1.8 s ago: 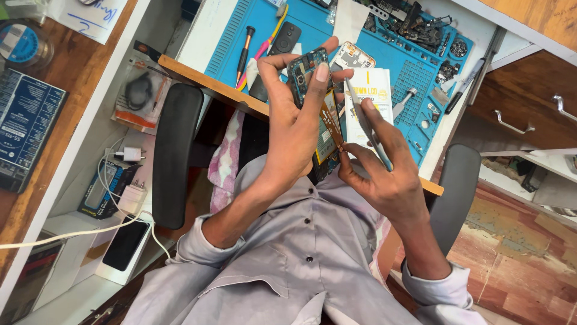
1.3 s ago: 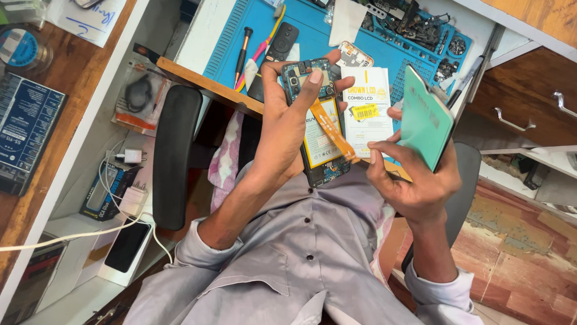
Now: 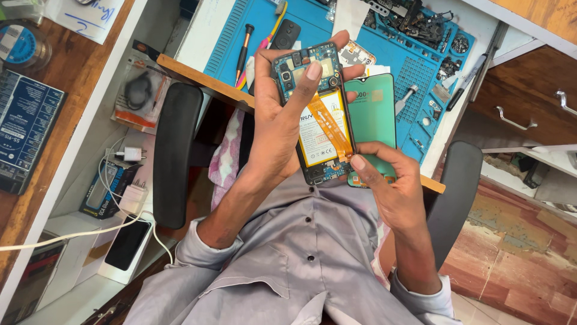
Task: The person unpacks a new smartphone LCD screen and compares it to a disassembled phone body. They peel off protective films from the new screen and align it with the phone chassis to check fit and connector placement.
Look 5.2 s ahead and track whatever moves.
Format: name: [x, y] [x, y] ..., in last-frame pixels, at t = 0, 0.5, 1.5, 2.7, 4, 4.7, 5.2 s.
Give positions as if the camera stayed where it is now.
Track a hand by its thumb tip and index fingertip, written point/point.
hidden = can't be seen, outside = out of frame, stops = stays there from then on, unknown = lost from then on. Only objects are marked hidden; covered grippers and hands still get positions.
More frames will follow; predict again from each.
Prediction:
open phone chassis with battery and orange flex cable: [316, 114] [314, 112] [312, 112] [328, 103] [299, 110] [282, 121] [291, 124]
new LCD screen with green film: [373, 128] [370, 127] [369, 128] [362, 115] [372, 106] [368, 119] [337, 115]
left hand: [316, 67]/[299, 54] [317, 69]/[297, 60] [303, 65]/[289, 57] [326, 55]/[310, 51] [288, 59]/[286, 51] [263, 43]/[286, 71] [260, 45]/[291, 75]
right hand: [357, 160]/[351, 148] [347, 154]/[343, 150] [363, 154]/[358, 137] [400, 128]/[347, 101] [403, 123]/[373, 86] [377, 155]/[390, 92] [320, 171]/[379, 89]

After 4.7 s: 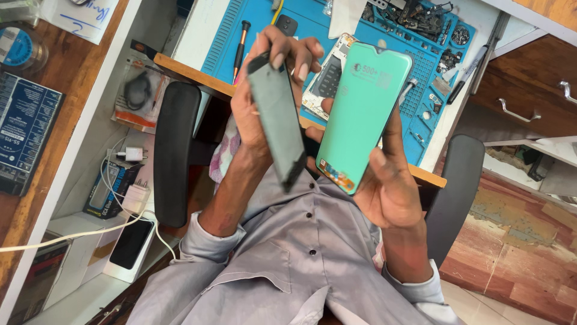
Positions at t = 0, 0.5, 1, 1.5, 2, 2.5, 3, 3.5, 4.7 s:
open phone chassis with battery and orange flex cable: [277, 119] [285, 122] [296, 120] [303, 120] [308, 120] [308, 121] [313, 120] [314, 122] [316, 135]
new LCD screen with green film: [363, 116] [331, 113] [322, 113] [327, 116] [325, 116] [322, 119] [327, 118] [326, 118] [319, 135]
left hand: [256, 41]/[279, 69] [252, 43]/[285, 73] [267, 41]/[295, 75] [277, 47]/[311, 73] [285, 46]/[311, 77] [287, 46]/[323, 57] [293, 47]/[319, 63] [296, 50]/[316, 68] [310, 151]/[338, 92]
right hand: [372, 152]/[385, 89] [316, 170]/[374, 85] [315, 171]/[361, 85] [318, 170]/[366, 85] [319, 168]/[357, 83] [321, 165]/[343, 86] [328, 160]/[331, 99] [326, 160]/[323, 110] [303, 190]/[319, 136]

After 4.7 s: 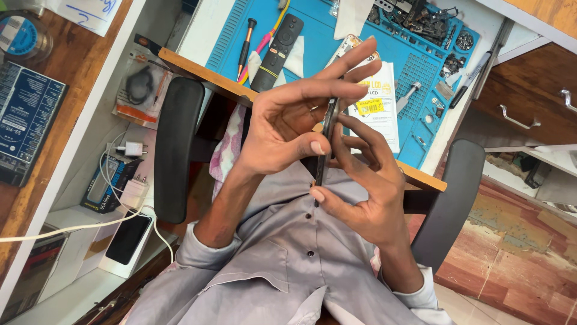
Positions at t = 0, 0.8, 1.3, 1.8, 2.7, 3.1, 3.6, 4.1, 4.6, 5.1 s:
open phone chassis with battery and orange flex cable: [326, 135] [326, 137] [342, 129] [349, 128] [311, 113] stops
left hand: [322, 151]/[351, 93] [320, 149]/[351, 73] [326, 84]/[334, 48] [332, 91]/[370, 88] [280, 70]/[335, 79] [283, 72]/[330, 73] [281, 71]/[330, 77] [289, 76]/[326, 74] [282, 74]/[321, 73] [285, 74]/[326, 75]
right hand: [310, 190]/[328, 137] [312, 187]/[331, 138] [363, 152]/[335, 122] [381, 144]/[352, 112] [338, 155]/[321, 130] [340, 146]/[319, 129] [336, 150]/[320, 127] [333, 149]/[321, 129] [333, 147]/[319, 128] [329, 153]/[325, 131]

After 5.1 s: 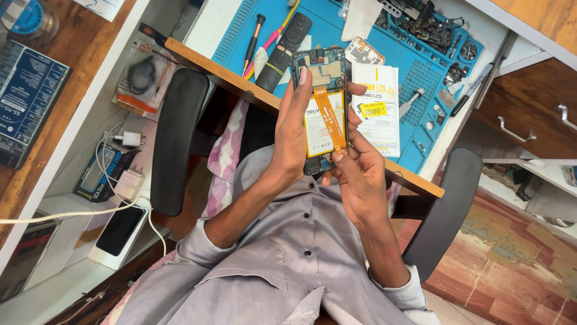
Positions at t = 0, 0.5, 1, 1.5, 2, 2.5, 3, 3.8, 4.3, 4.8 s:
open phone chassis with battery and orange flex cable: [322, 110] [318, 110] [319, 110] [340, 104] [357, 99] [353, 99] [353, 98] [356, 97] [352, 95] [357, 97]
left hand: [299, 70]/[338, 74] [292, 67]/[337, 76] [297, 69]/[336, 75] [351, 97]/[342, 60] [358, 143]/[341, 63] [363, 143]/[338, 61] [355, 141]/[337, 58] [357, 136]/[339, 59] stops
right hand: [335, 152]/[332, 130] [338, 151]/[327, 128] [339, 149]/[328, 127] [351, 145]/[346, 123] [370, 143]/[365, 115] [380, 141]/[359, 119] [369, 137]/[357, 113] [367, 140]/[361, 113] [372, 141]/[362, 112] [367, 141]/[361, 119]

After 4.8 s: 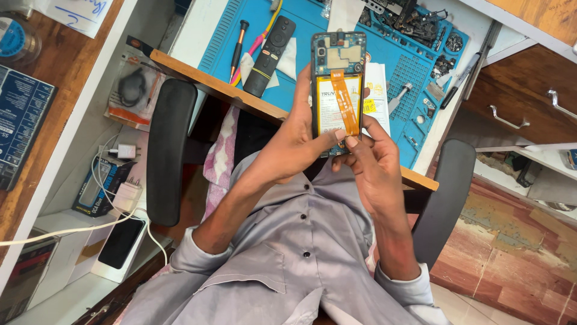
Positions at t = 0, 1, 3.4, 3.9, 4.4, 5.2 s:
open phone chassis with battery and orange flex cable: [339, 95] [315, 128] [273, 53] [280, 61] [282, 64] [273, 64]
white and yellow LCD package: [375, 104] [375, 104] [375, 104] [375, 104] [375, 104] [400, 86]
left hand: [344, 134]/[320, 56] [278, 111]/[328, 59] outside [260, 3]/[316, 11] [269, 7]/[319, 23] [254, 7]/[303, 22]
right hand: [352, 138]/[345, 116] [350, 165]/[326, 142] unknown

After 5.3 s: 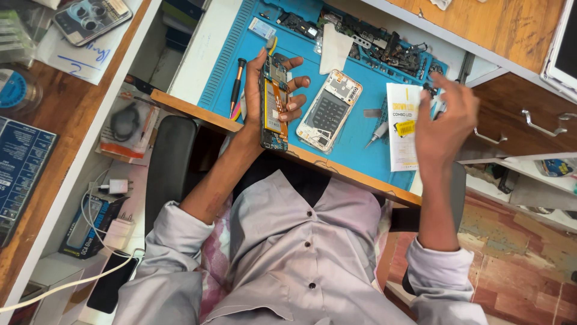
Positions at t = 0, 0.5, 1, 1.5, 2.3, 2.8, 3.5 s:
white and yellow LCD package: [406, 127] [417, 123] stops
white phone midframe: [329, 111] [329, 111] [342, 107] [358, 100] [381, 100] [400, 95] [404, 115]
right hand: [417, 98]/[427, 79] [345, 123]/[354, 131] [363, 110]/[359, 111] [372, 113]/[365, 102] [365, 113]/[371, 110] [381, 102]/[388, 103] [384, 106]/[384, 114]

